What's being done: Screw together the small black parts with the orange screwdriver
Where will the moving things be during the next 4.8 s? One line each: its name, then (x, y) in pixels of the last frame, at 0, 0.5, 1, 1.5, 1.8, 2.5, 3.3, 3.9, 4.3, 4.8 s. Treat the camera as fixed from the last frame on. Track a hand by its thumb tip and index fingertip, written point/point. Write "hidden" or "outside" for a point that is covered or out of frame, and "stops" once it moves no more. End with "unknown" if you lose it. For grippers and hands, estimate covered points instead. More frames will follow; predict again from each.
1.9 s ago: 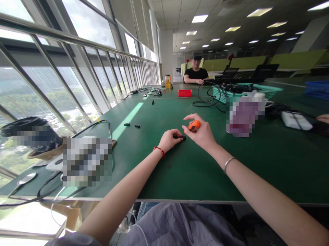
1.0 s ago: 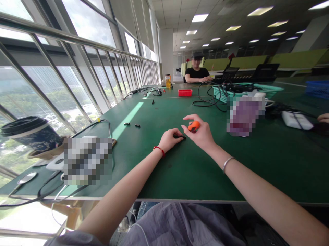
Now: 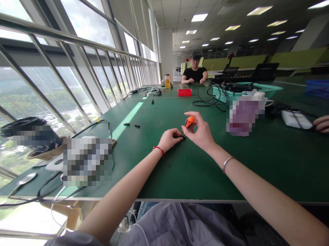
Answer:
orange screwdriver: (189, 123) (187, 122) (188, 123) (189, 124) (194, 127) (192, 133) (191, 134) (205, 123) (201, 125) (200, 125)
right hand: (183, 128)/(184, 116) (184, 128)/(185, 114) (185, 129)/(184, 115) (187, 130)/(186, 118) (183, 126)/(185, 124) (186, 135)/(185, 134) (186, 136)/(185, 136) (198, 117)/(198, 121) (196, 116)/(200, 127) (194, 118)/(198, 128)

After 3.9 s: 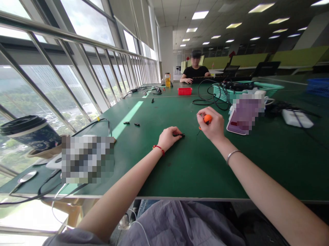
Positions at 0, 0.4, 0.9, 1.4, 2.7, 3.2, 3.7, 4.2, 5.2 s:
orange screwdriver: (205, 122) (201, 123) (200, 123) (201, 123) (198, 121) (197, 122) stops
right hand: (198, 116)/(197, 120) (196, 115)/(200, 126) (194, 117)/(197, 126) (195, 117)/(199, 126) (195, 114)/(196, 115) (192, 119)/(194, 116) (192, 117)/(191, 117) (192, 119)/(193, 118) (193, 119)/(194, 113)

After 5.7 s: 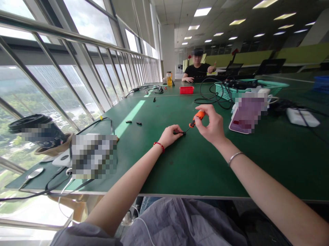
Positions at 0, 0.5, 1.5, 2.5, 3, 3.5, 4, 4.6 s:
right hand: (195, 118)/(196, 111) (194, 118)/(194, 114) (191, 117)/(190, 114) (192, 119)/(193, 118) (192, 119)/(193, 113) (194, 121)/(194, 114) (193, 119)/(194, 118) (193, 120)/(194, 113)

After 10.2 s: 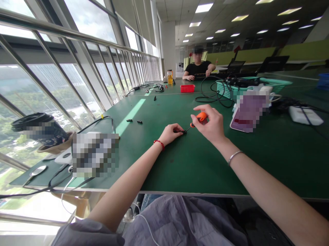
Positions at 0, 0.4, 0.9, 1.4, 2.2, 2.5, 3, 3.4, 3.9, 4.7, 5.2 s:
orange screwdriver: (198, 120) (198, 119) (196, 118) (195, 119) (197, 120) (199, 122) (204, 115) (194, 130) (194, 130) (194, 130) (203, 116)
right hand: (192, 116)/(194, 112) (193, 117)/(194, 113) (193, 120)/(191, 113) (193, 119)/(192, 115) (193, 118)/(192, 113) (193, 118)/(192, 121) (197, 114)/(196, 117) (186, 132)/(185, 131) (187, 132)/(186, 132) (186, 132)/(185, 132) (196, 115)/(194, 116)

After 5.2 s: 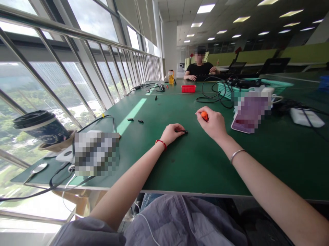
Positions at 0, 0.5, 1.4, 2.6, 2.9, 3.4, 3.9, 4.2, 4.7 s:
orange screwdriver: (205, 116) (195, 131) (197, 123) (202, 118) (202, 118) (202, 118) (203, 118) (201, 119) (199, 116)
right hand: (198, 115)/(196, 116) (189, 133)/(187, 133) (194, 126)/(190, 123) (199, 111)/(203, 117) (198, 112)/(203, 118) (198, 113)/(202, 118) (198, 115)/(202, 107) (196, 116)/(198, 112) (193, 119)/(197, 112)

